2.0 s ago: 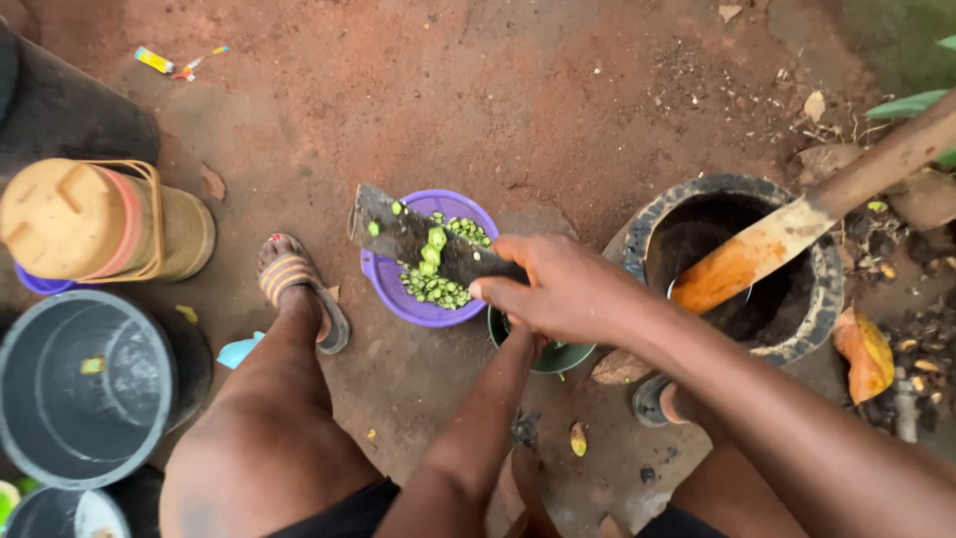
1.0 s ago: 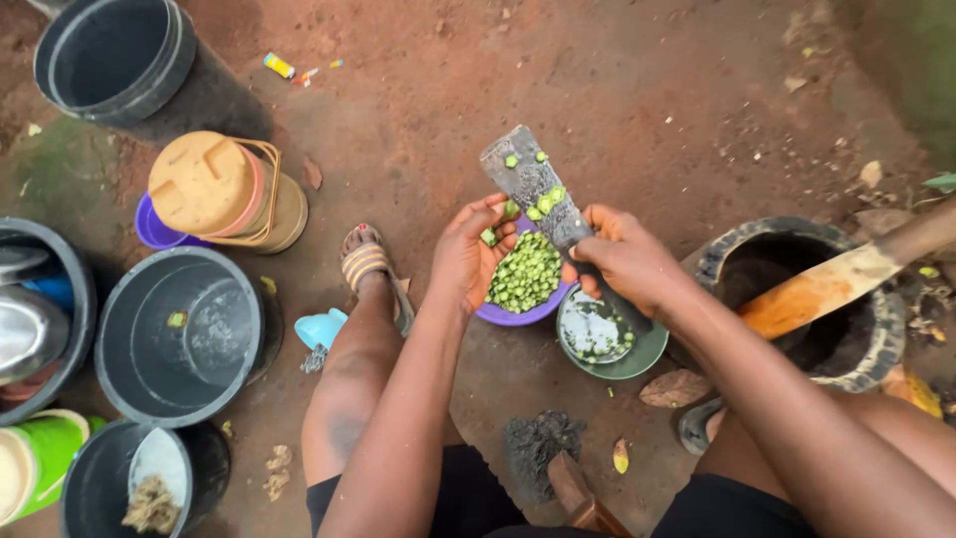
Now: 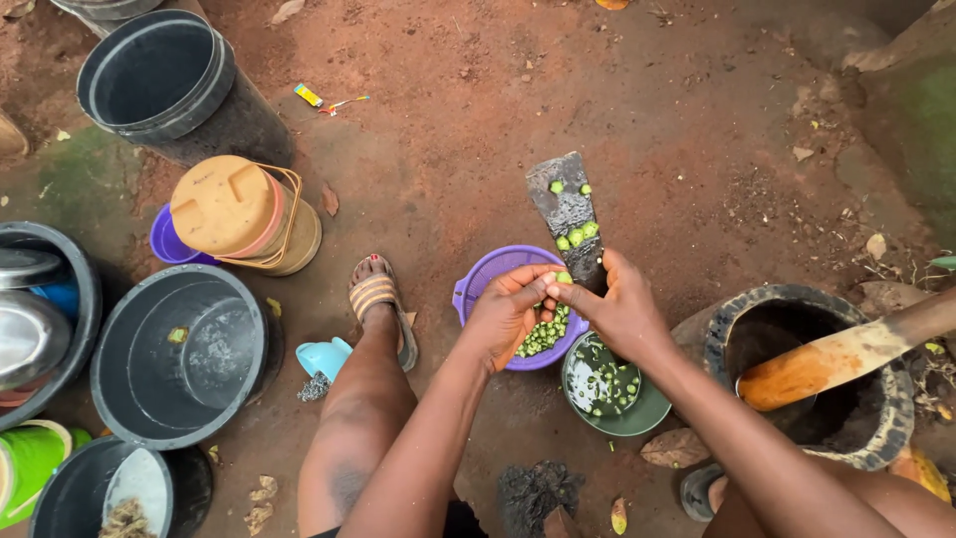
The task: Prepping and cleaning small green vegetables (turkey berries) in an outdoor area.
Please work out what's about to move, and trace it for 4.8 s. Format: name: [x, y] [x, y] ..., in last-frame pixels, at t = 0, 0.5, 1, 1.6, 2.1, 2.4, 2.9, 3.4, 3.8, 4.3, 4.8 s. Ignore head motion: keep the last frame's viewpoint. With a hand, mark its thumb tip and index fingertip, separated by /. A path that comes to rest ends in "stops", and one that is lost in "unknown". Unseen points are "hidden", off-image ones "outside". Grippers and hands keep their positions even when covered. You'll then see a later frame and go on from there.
broad-bladed knife: [580, 245] [580, 253] [581, 256] [589, 255] [584, 266] [579, 264] [569, 273] [576, 265] [566, 272] [566, 265] [559, 279]
handful of small green okra pods: [557, 284] [537, 264] [543, 278] [547, 281] [564, 285] [561, 282] [551, 280] [559, 281] [551, 280] [550, 281] [543, 283]
left hand: [548, 282]/[564, 274] [543, 268]/[544, 254] [531, 264]/[547, 264] [539, 272]/[552, 265] [553, 285]/[566, 276] [552, 286]/[565, 276] [546, 281]/[554, 268] [549, 283]/[559, 271] [545, 282]/[550, 273] stops
right hand: [553, 290]/[568, 277] [560, 279]/[567, 289] [578, 271]/[587, 292] [574, 288]/[589, 289] [565, 291]/[569, 287] [560, 289]/[564, 285] [556, 279]/[560, 299] [555, 286]/[561, 287] [554, 284]/[560, 301] [549, 290]/[558, 295] [551, 286]/[558, 313]

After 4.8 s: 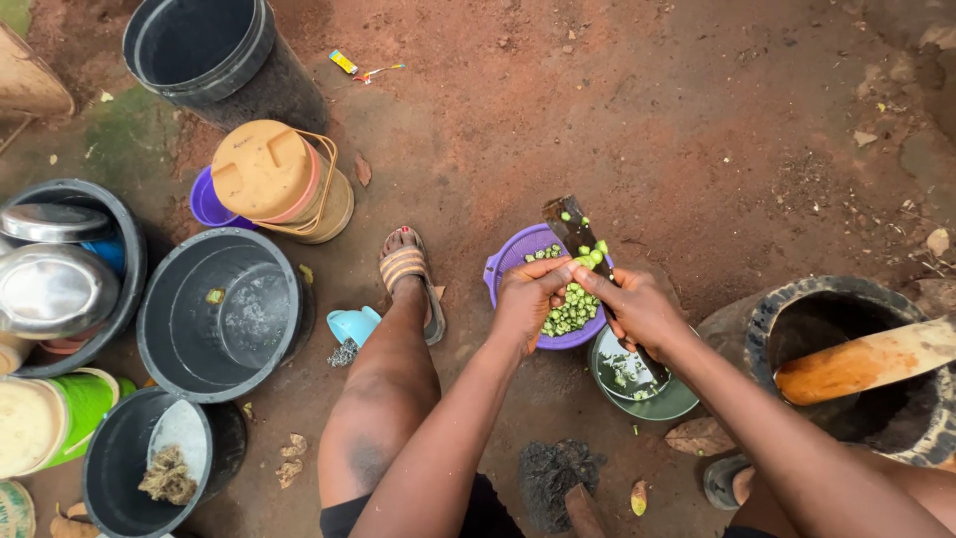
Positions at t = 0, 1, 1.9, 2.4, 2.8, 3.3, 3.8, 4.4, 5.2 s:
handful of small green okra pods: [574, 267] [572, 265] [548, 278] [551, 271] [546, 277] [556, 278] [556, 276] stops
left hand: [572, 268]/[578, 261] [568, 269]/[574, 262] [538, 272]/[552, 243] [541, 273]/[555, 234] [542, 262]/[550, 238] [548, 265]/[554, 238] [556, 278]/[564, 250] [561, 275]/[566, 254] [561, 264]/[570, 257]
right hand: [583, 271]/[588, 300] [577, 275]/[581, 293] [590, 268]/[596, 289] [589, 269]/[588, 284] [583, 273]/[584, 288] [582, 275]/[581, 288] [582, 276]/[584, 291] [582, 274]/[585, 289] [580, 277]/[582, 281]

